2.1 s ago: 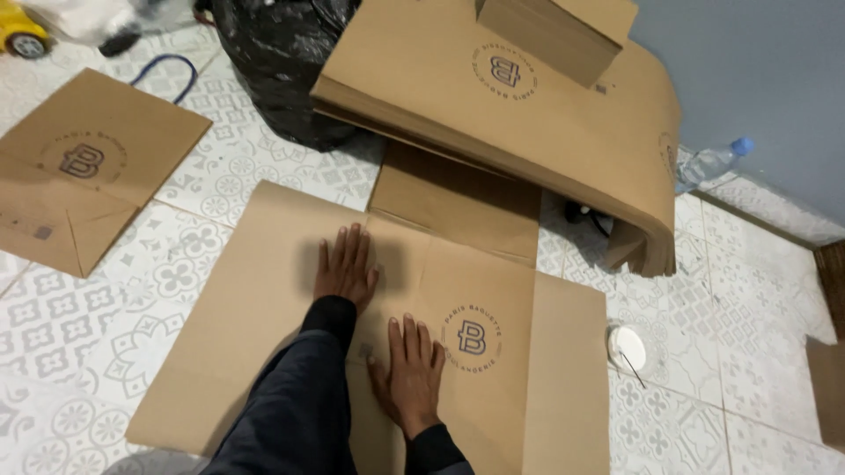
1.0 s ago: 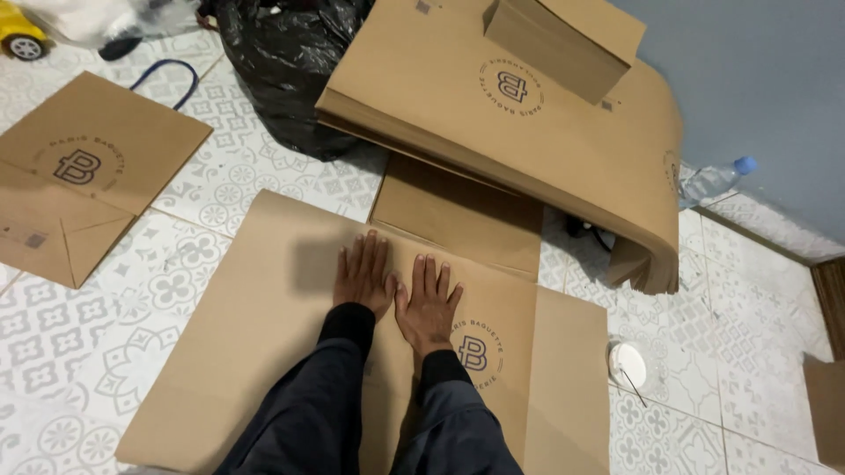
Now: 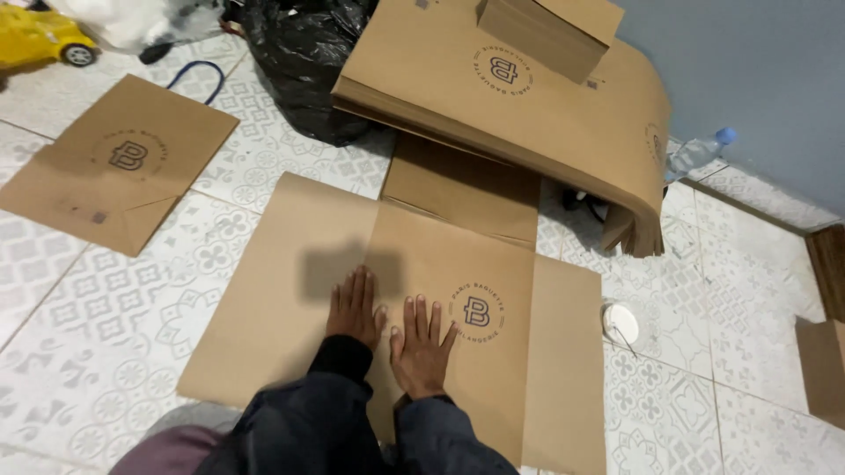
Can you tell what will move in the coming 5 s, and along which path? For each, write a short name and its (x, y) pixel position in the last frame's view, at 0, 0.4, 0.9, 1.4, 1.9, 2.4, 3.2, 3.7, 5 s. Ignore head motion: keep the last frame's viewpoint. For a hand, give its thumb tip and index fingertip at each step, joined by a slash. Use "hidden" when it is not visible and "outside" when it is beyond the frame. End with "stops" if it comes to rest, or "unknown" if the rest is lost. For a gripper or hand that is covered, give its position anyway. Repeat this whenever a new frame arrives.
left hand: (384, 309)/(370, 274) (366, 351)/(350, 315) (366, 360)/(347, 321) (344, 378)/(337, 335) (316, 403)/(335, 349) (310, 404)/(330, 357) (320, 400)/(320, 391) (349, 409)/(348, 354) (351, 391)/(341, 347)
right hand: (396, 331)/(409, 299) (390, 335)/(406, 303) (368, 413)/(384, 374) (365, 426)/(383, 378) (360, 432)/(381, 386) (359, 434)/(378, 386) (375, 436)/(393, 384) (376, 433)/(382, 391) (514, 444)/(518, 429)

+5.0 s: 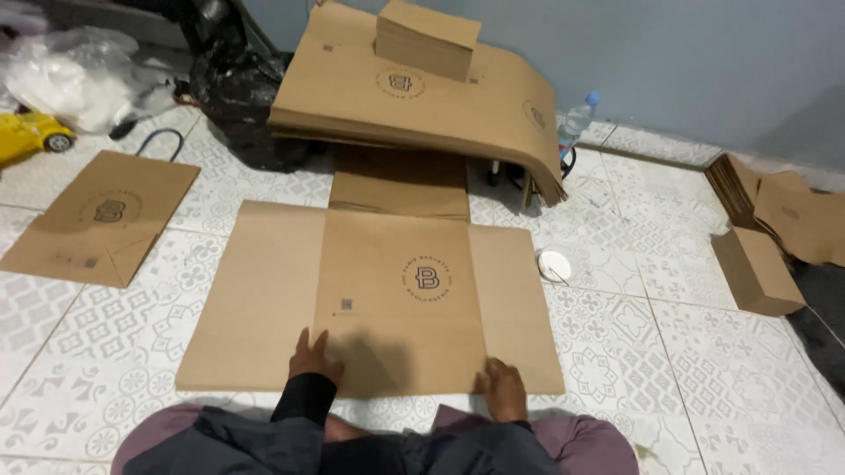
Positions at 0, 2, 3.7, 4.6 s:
folded brown paper bag with logo: (400, 297) (408, 239) (406, 290) (402, 288)
left hand: (337, 364)/(323, 332) (339, 314)/(327, 281) (387, 369)/(373, 330) (368, 345)/(369, 320)
right hand: (483, 373)/(484, 362) (494, 310)/(500, 306) (376, 332)/(374, 308) (379, 236)/(389, 222)

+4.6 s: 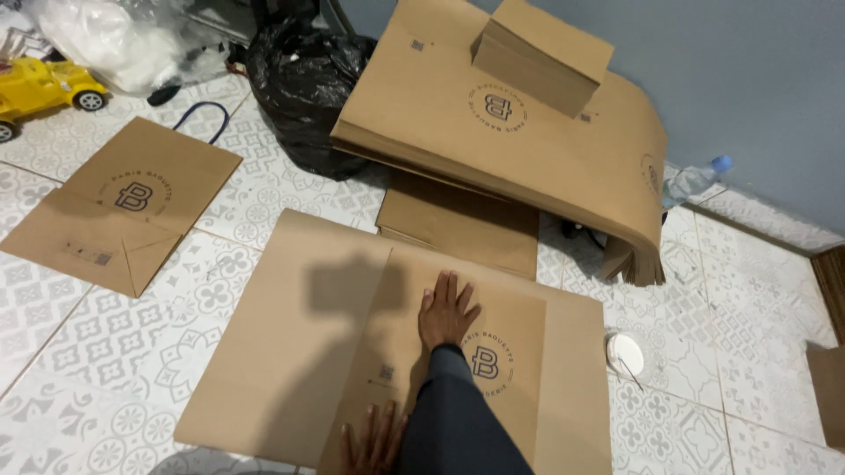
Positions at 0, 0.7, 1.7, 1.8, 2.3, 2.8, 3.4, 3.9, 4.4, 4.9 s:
folded brown paper bag with logo: (452, 373) (452, 381) (450, 377) (450, 377) (453, 381) (454, 378) (454, 379) (453, 382) (459, 386) (468, 404)
left hand: (399, 440)/(406, 410) (401, 445)/(405, 414) (398, 445)/(403, 414) (401, 446)/(403, 413) (403, 453)/(406, 414) (396, 440)/(405, 412) (399, 443)/(408, 414) (398, 442)/(406, 414) (384, 422)/(365, 388) (354, 445)/(358, 404)
right hand: (431, 288)/(445, 268) (422, 346)/(434, 319) (430, 307)/(439, 285) (433, 294)/(441, 275) (428, 322)/(438, 296) (412, 292)/(434, 269) (409, 302)/(442, 270) (421, 334)/(427, 302) outside/(545, 472) outside

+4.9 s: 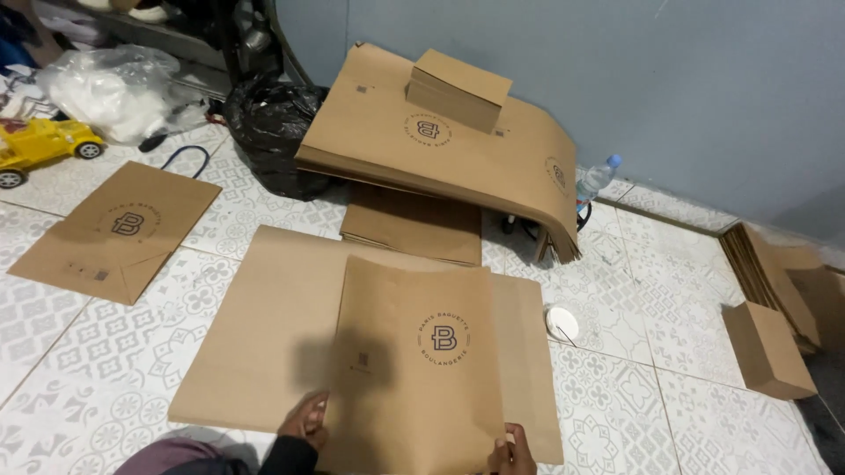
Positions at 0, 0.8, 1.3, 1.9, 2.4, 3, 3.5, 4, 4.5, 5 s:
folded brown paper bag with logo: (415, 363) (407, 233) (408, 218) (414, 223) stops
large brown paper sheet with logo: (323, 343) (323, 343) (323, 343) (323, 343) (323, 343) (370, 344) (374, 352) (368, 338) (364, 345) (363, 346)
left hand: (325, 424)/(328, 390) (328, 265)/(320, 262) (353, 220)/(333, 225) (347, 254)/(329, 243) (362, 412)/(360, 373) (376, 442)/(386, 404) (402, 395)/(402, 376) (381, 338)/(371, 320) (346, 348)/(330, 325) (333, 350)/(326, 323)
right hand: (500, 435)/(497, 430) (465, 289)/(473, 280) (458, 252)/(479, 240) (475, 289)/(493, 276) (522, 420)/(538, 427) (547, 421)/(544, 418) (474, 406)/(468, 405) (438, 360)/(447, 335) (401, 336)/(419, 308) (392, 336)/(420, 305)

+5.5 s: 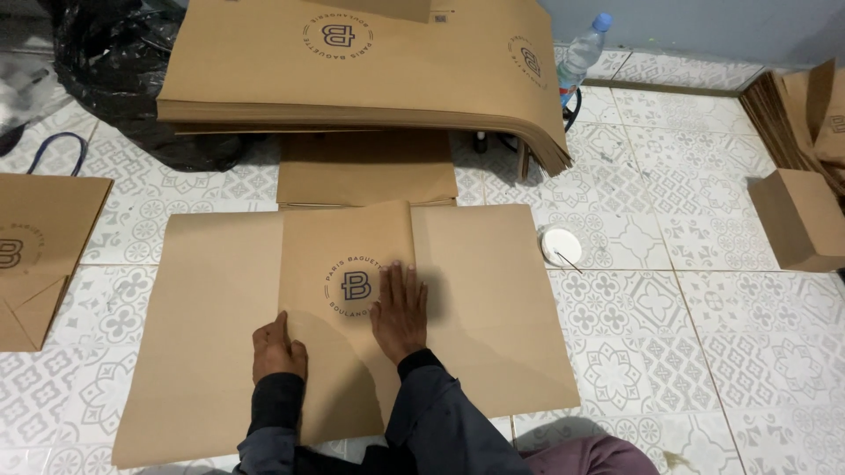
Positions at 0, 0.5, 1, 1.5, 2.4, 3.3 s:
large brown paper sheet with logo: (346, 317) (346, 319) (347, 318) (348, 320) (379, 329) (387, 341)
left hand: (293, 343)/(281, 314) (300, 342)/(291, 313) (302, 341)/(296, 312) (341, 338)/(309, 308) (362, 377)/(350, 339) (389, 307)/(372, 270)
right hand: (374, 304)/(384, 268) (377, 303)/(392, 270) (379, 304)/(394, 271) (383, 288)/(400, 262) (441, 307)/(457, 265) (389, 271)/(386, 248)

